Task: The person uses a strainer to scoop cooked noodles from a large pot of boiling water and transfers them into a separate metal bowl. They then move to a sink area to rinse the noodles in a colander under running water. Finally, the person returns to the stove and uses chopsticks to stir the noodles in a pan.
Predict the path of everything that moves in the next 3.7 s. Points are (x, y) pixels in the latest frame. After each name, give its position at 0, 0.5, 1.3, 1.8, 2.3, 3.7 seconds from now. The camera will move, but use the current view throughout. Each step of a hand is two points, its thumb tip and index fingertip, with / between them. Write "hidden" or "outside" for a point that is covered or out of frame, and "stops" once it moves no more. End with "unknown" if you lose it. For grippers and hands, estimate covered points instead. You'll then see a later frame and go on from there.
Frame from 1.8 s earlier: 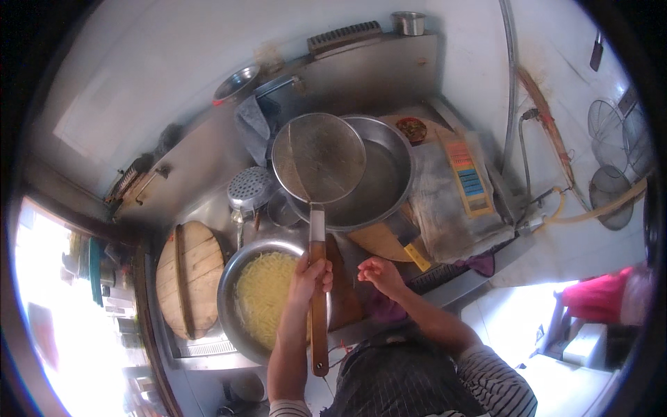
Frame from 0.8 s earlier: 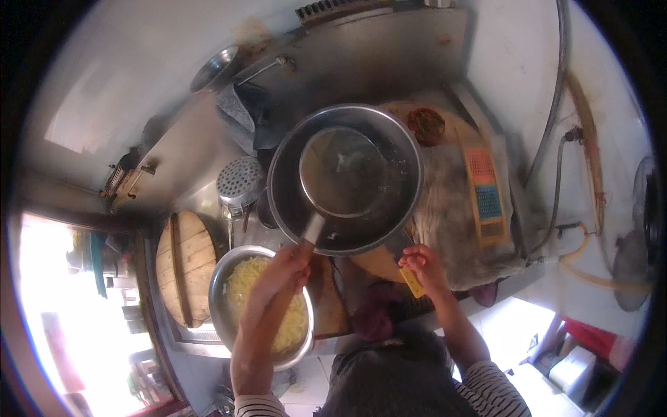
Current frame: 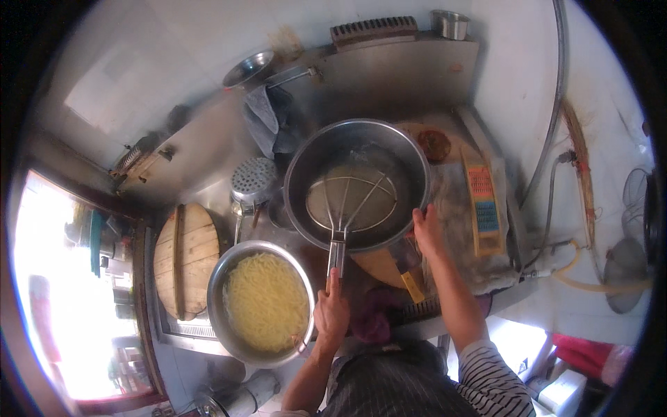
wire mesh strainer with wooden handle: (347, 213) (335, 202) (281, 177) (299, 165) (307, 166) (597, 393)
large steel basin: (356, 185) (356, 185) (360, 180) (360, 191) (387, 258) hidden
left hand: (340, 296)/(332, 269) (337, 293)/(324, 274) (312, 252)/(307, 250) (314, 245)/(308, 240) (295, 282)/(290, 269) (569, 402)/(571, 399)
right hand: (417, 209)/(424, 206) (418, 211)/(428, 203) (421, 180)/(429, 171) (424, 181)/(426, 162) (468, 244)/(470, 226) outside

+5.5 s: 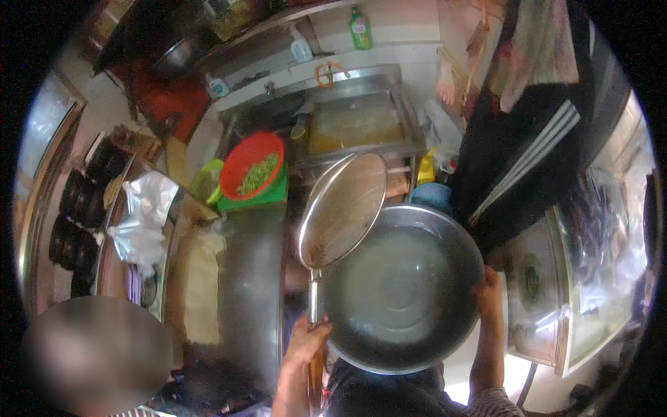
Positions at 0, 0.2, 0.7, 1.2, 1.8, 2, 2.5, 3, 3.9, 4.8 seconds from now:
wire mesh strainer with wooden handle: (333, 231) (340, 178) (373, 114) (375, 110) (328, 104) (321, 95) (335, 100) (345, 129) (343, 117) (349, 95)
large steel basin: (401, 289) (397, 240) (396, 157) (396, 119) (370, 62) (362, 54) (385, 61) (411, 78) (162, 34) hidden
left hand: (328, 326)/(325, 318) (319, 263)/(317, 257) (338, 168)/(337, 160) (357, 158)/(357, 154) (326, 143)/(324, 146) (321, 136)/(318, 138) (332, 142)/(330, 147) (342, 165)/(336, 167) (335, 159)/(334, 157) (353, 131)/(348, 132)
right hand: (474, 287)/(473, 269) (470, 242)/(468, 229) (461, 145)/(457, 143) (425, 84)/(427, 84) (386, 54)/(383, 47) (377, 55)/(372, 49) (398, 62)/(401, 59) (461, 87)/(461, 88) outside (357, 109)/(355, 106)

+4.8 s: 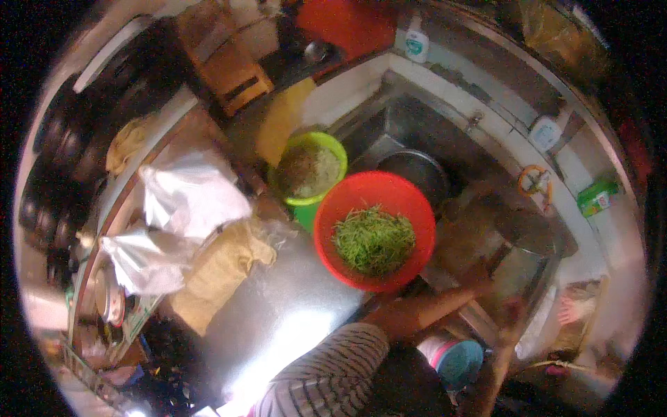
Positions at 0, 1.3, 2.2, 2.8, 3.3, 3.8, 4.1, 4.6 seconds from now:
wire mesh strainer with wooden handle: (521, 236) (503, 287) (511, 278) (509, 289) (492, 319) (479, 374) (488, 374) (479, 344)
small green colander of pale food pieces: (308, 168) (299, 169) (357, 223) (368, 234) (438, 279) (426, 349) (389, 314) (348, 286)
red colander of green vegetables: (374, 230) (374, 230) (374, 230) (372, 231) (449, 288) (429, 344) (390, 313) (350, 288)
left hand: (488, 278)/(482, 266) (289, 190)/(290, 189) (319, 240)/(316, 235) (333, 259)/(338, 253) (393, 305)/(405, 295) (365, 355)/(371, 349) (347, 344)/(349, 335) (317, 316)/(323, 308)
right hand: (518, 303)/(519, 290) (444, 364)/(451, 366) (446, 362)/(453, 360) (433, 370)/(439, 373) (408, 380)/(404, 382) outside outside (412, 409)/(420, 411)

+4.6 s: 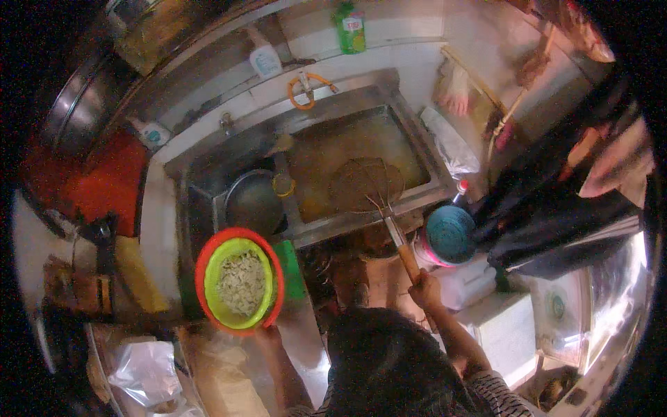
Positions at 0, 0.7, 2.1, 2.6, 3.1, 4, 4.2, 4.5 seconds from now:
wire mesh strainer with wooden handle: (372, 193) (360, 166) hidden hidden hidden hidden hidden hidden
small green colander of pale food pieces: (239, 283) (246, 284) outside outside outside outside outside (313, 402)
red colander of green vegetables: (240, 281) (247, 281) outside outside outside outside (341, 412) (309, 391)
left hand: (259, 319)/(258, 311) (264, 319)/(258, 310) outside outside outside outside outside (464, 362)/(464, 364)
right hand: (412, 285)/(420, 277) (417, 268)/(418, 260) unknown

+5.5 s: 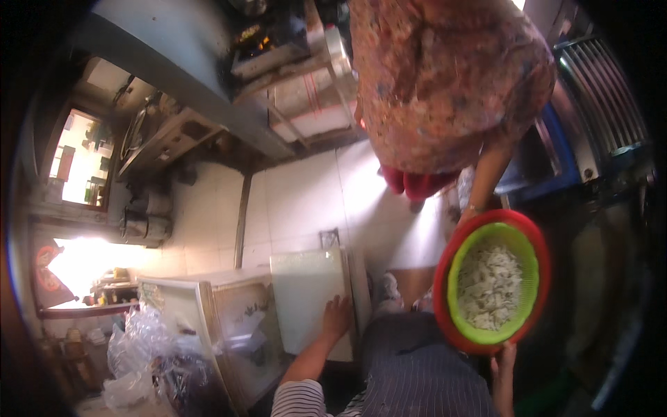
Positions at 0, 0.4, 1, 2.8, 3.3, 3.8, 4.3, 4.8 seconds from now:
small green colander of pale food pieces: (492, 284) (407, 241) (306, 189) (296, 181) (291, 171) (263, 210) (266, 267) (265, 270)
red colander of green vegetables: (492, 281) (407, 239) (307, 185) (296, 183) (291, 171) (262, 210) (265, 266) (263, 269)
steel refrigerator door: hidden hidden hidden (243, 307) (243, 307) (302, 327) (295, 340) (279, 294)
left hand: (349, 312)/(348, 304) (353, 281)/(353, 274) (268, 231)/(266, 222) (237, 258)/(237, 262) (215, 262)/(215, 269) (307, 309)/(321, 319) (335, 339)/(347, 357) (341, 341)/(345, 357)
right hand: (500, 338)/(504, 325) (448, 292)/(450, 272) (365, 189)/(363, 176) (339, 186)/(332, 177) (307, 160)/(310, 156) (266, 185)/(263, 185) (273, 243)/(270, 244) (270, 246)/(267, 246)

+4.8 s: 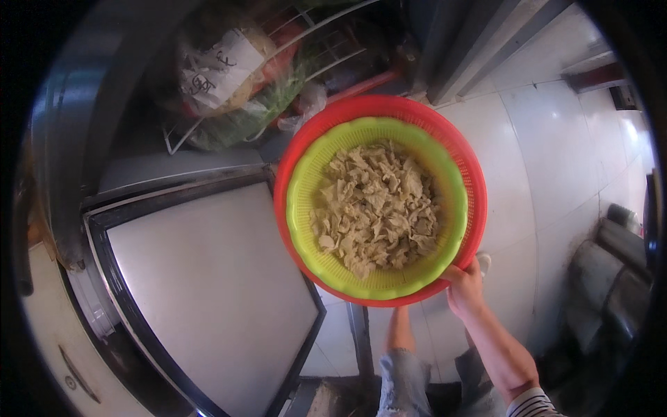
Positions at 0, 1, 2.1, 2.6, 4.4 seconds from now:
small green colander of pale food pieces: (377, 208) (396, 207) hidden hidden hidden
red colander of green vegetables: (380, 201) (392, 203) (307, 153) hidden hidden
steel refrigerator door: (208, 292) (208, 292) (208, 292) (208, 292) (360, 270)
clear plastic food bag with white label: (224, 71) (183, 136) (375, 248) (358, 237) hidden
left hand: outside (132, 148)/(134, 139) (335, 247)/(324, 240) (332, 247)/(316, 235) (385, 318)/(381, 312)
right hand: (441, 271)/(442, 246) (459, 279)/(458, 250) (360, 101)/(354, 83) (354, 50)/(349, 39) (546, 351)/(545, 345)

